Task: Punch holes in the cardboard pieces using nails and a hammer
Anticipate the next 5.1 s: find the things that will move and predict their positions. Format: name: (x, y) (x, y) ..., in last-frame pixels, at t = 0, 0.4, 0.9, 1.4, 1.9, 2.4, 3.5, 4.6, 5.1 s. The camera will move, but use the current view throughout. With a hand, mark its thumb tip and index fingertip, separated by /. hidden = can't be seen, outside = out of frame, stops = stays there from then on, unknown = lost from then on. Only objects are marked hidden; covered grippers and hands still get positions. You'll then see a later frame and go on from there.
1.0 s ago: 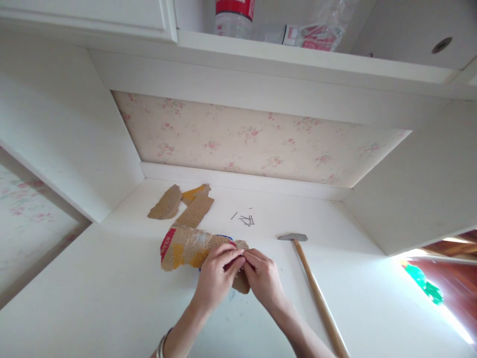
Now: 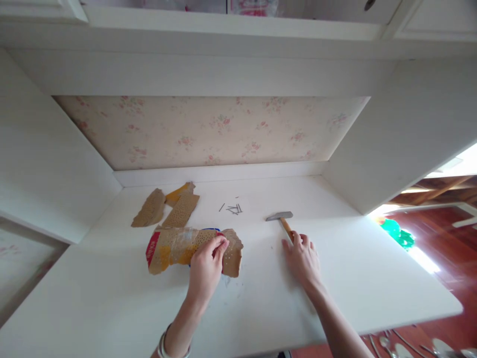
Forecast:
wooden-handled hammer: (293, 240) (288, 242) (251, 261) (251, 261) (250, 263) (246, 264) (247, 265) (248, 271) (252, 267)
right hand: (286, 241)/(289, 235) (285, 236)/(283, 248) (247, 266)/(259, 282) (244, 268)/(255, 283) (245, 269)/(256, 284) (243, 269)/(254, 284) (243, 271)/(255, 287) (242, 274)/(254, 290) (245, 271)/(257, 287)

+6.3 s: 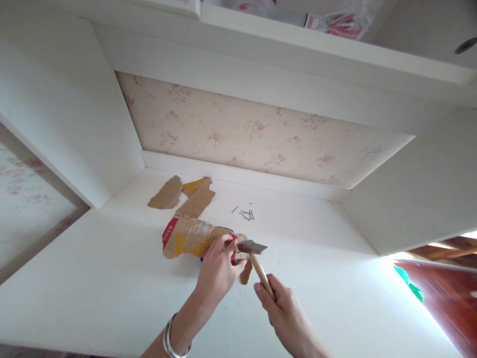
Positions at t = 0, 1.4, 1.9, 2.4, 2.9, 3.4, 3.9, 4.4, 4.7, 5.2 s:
wooden-handled hammer: (262, 276) hidden (322, 311) (285, 290) (271, 269) (265, 263) (263, 262) (263, 262) (268, 264) (270, 287)
small metal nail: (235, 209) (235, 209) (234, 206) (238, 233) (238, 248) (240, 248) (239, 254) stops
left hand: (241, 259)/(240, 244) (237, 215)/(233, 210) (235, 211)/(232, 211) (241, 235)/(240, 235) (241, 250)/(239, 237) (240, 249)/(240, 248) (241, 253)/(240, 255) (240, 255)/(240, 255) (240, 256)/(241, 257) (240, 257)/(247, 257)

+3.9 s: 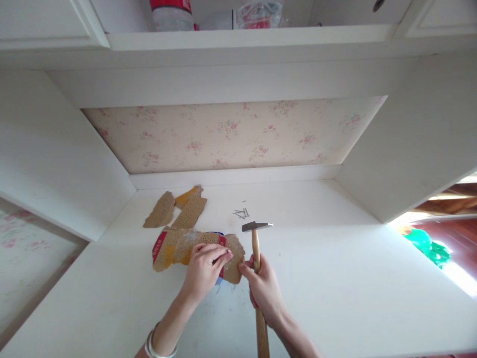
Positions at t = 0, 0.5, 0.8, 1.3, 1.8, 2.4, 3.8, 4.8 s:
wooden-handled hammer: (256, 258) (255, 257) (258, 258) (262, 281) (259, 284) (261, 284) (258, 284) (256, 282)
left hand: (231, 254)/(231, 256) (231, 256)/(232, 256) (231, 257)/(233, 257) (231, 258)/(238, 256) (230, 259)/(237, 257) (230, 259)/(239, 257) (230, 258)/(234, 259) (233, 264)/(230, 245)
right hand: (244, 262)/(250, 266) (242, 262)/(249, 266) (252, 258)/(258, 277) (253, 285)/(256, 303) (250, 288)/(254, 306) (251, 290)/(254, 309) (248, 289)/(255, 307) (245, 289)/(255, 306)

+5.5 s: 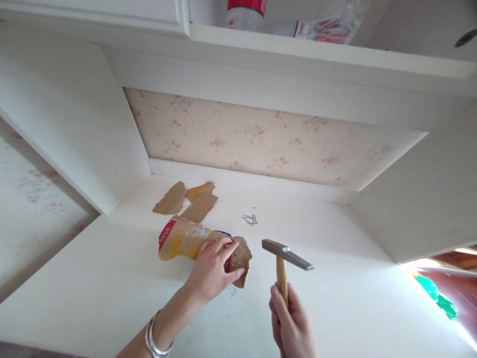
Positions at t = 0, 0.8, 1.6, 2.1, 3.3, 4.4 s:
wooden-handled hammer: (282, 285) (288, 258) (286, 258) (285, 259) (263, 273) (265, 264)
small metal nail: hidden hidden (255, 209) (226, 236) (233, 262) (236, 261)
left hand: (240, 269)/(240, 245) (248, 222)/(246, 217) (254, 216)/(252, 216) (226, 239)/(226, 243) (231, 266)/(231, 263) (233, 265)/(237, 261)
right hand: (272, 287)/(276, 305) (288, 255)/(282, 265) (285, 255)/(282, 265) (284, 257)/(282, 267) (256, 272)/(252, 289) (250, 267)/(258, 272)

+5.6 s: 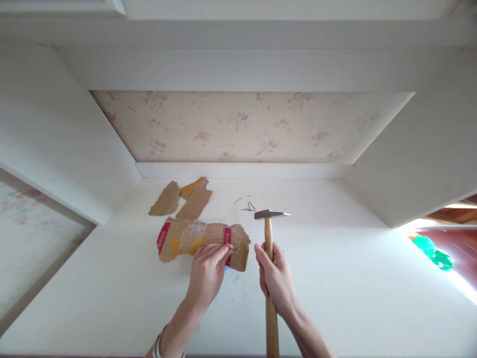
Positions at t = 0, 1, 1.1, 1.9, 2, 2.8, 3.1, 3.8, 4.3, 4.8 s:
wooden-handled hammer: (269, 246) (257, 276) (257, 274) (257, 270) (257, 270) (259, 277) (257, 277) (254, 281) (254, 280) (258, 279)
left hand: (229, 252)/(234, 251) (230, 252)/(233, 255) (229, 252)/(233, 253) (229, 251)/(233, 251) (229, 252)/(234, 251) (231, 253)/(235, 255) (231, 253)/(235, 256) (230, 255)/(234, 256) (230, 256)/(235, 255) (235, 261)/(232, 246)
right hand: (258, 242)/(263, 257) (248, 282)/(260, 300) (249, 279)/(261, 297) (250, 275)/(257, 293) (249, 275)/(257, 293) (248, 282)/(258, 300) (247, 282)/(257, 300) (245, 285)/(258, 304) (246, 287)/(259, 305) (249, 287)/(261, 305)

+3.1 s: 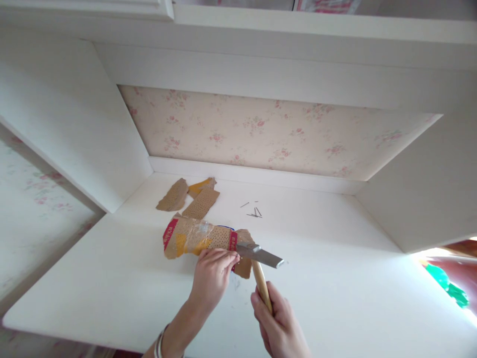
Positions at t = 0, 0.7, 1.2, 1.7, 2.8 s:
left hand: (236, 259)/(241, 262) (235, 260)/(239, 261) (235, 261)/(241, 261) (240, 267)/(238, 251) (238, 267)/(235, 247)

